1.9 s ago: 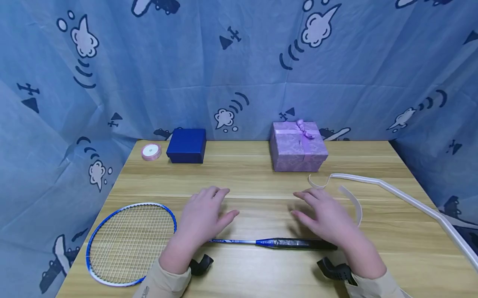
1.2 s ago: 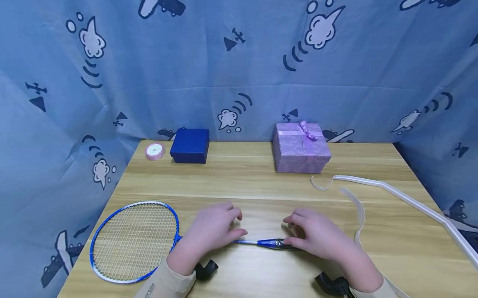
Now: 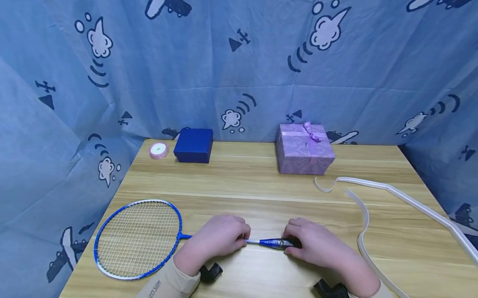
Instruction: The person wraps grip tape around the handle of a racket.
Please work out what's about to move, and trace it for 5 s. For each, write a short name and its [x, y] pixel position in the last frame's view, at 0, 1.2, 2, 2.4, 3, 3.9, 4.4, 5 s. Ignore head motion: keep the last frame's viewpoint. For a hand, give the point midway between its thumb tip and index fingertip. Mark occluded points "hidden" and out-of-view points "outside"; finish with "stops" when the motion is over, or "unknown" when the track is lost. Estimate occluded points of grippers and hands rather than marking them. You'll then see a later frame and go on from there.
blue and white badminton racket: [187, 237] [184, 216] [173, 213] [173, 213] [171, 215] [166, 216] stops
white grip tape strip: [453, 227] [453, 227] [453, 227] [453, 227] [453, 227] [463, 236] [463, 238] [469, 249]
left hand: [252, 242] [251, 224] [242, 218] [241, 219] [240, 221] [237, 220] [237, 218] [237, 215]
right hand: [293, 246] [292, 230] [311, 223] [311, 223] [312, 225] [368, 200] [362, 200] [341, 190]

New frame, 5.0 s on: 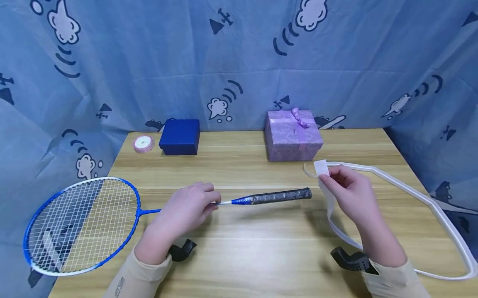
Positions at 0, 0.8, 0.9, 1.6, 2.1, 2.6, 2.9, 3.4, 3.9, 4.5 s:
blue and white badminton racket: [152, 211] [151, 211] [151, 211] [154, 209] [156, 205] [156, 204] [156, 204] [156, 205] [158, 206] [162, 200]
white grip tape strip: [448, 225] [429, 258] [429, 260] [425, 261] [432, 264] [430, 263] [431, 266] [429, 269] stops
left hand: [227, 206] [225, 207] [226, 207] [229, 204] [234, 201] [234, 200] stops
right hand: [328, 176] [290, 200] [287, 201] [266, 215] [270, 211] [271, 208] stops

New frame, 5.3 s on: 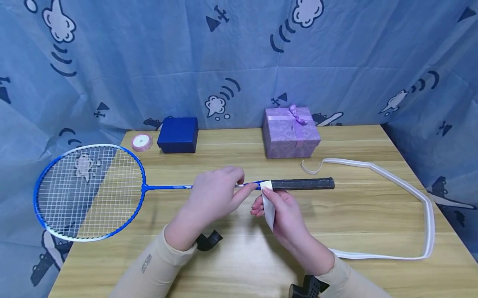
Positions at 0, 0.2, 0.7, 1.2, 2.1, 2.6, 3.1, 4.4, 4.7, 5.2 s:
blue and white badminton racket: [159, 188] [160, 188] [161, 185] [151, 184] [144, 183] [144, 182] [149, 184] [152, 188] [153, 189] [156, 190]
white grip tape strip: [430, 240] [428, 240] [426, 239] [425, 237] [410, 231] [414, 231] stops
left hand: [255, 188] [256, 189] [255, 189] [249, 185] [241, 180] [244, 181] [247, 184] [251, 186] [252, 187] [260, 181]
right hand: [268, 194] [268, 193] [266, 194] [264, 203] [267, 222] [269, 198] [263, 187] [269, 186] [270, 186] [273, 185]

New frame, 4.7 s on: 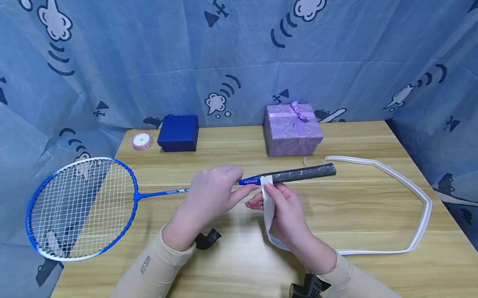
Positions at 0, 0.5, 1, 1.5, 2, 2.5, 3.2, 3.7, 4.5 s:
white grip tape strip: [420, 232] [420, 232] [421, 232] [421, 232] [422, 232] [421, 231] [423, 229] [424, 227] [427, 224]
left hand: [252, 189] [260, 182] [261, 183] [255, 182] [259, 184] stops

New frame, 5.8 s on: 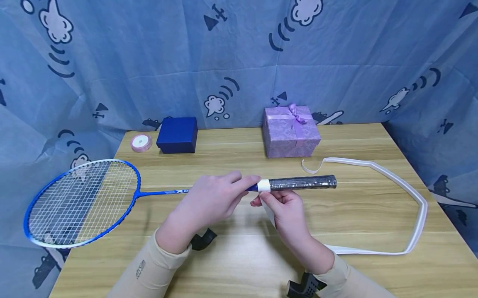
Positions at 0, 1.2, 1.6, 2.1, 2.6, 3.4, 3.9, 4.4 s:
blue and white badminton racket: [153, 194] [154, 201] [154, 203] [155, 204] [157, 206] [153, 199] stops
white grip tape strip: [423, 217] [423, 210] [423, 208] [424, 206] stops

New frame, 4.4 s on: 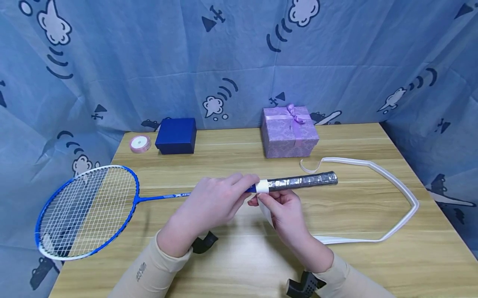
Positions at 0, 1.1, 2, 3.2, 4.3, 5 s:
white grip tape strip: [417, 204] [416, 204] [414, 202] [410, 199] [403, 194] [401, 192]
left hand: [263, 188] [257, 184] stops

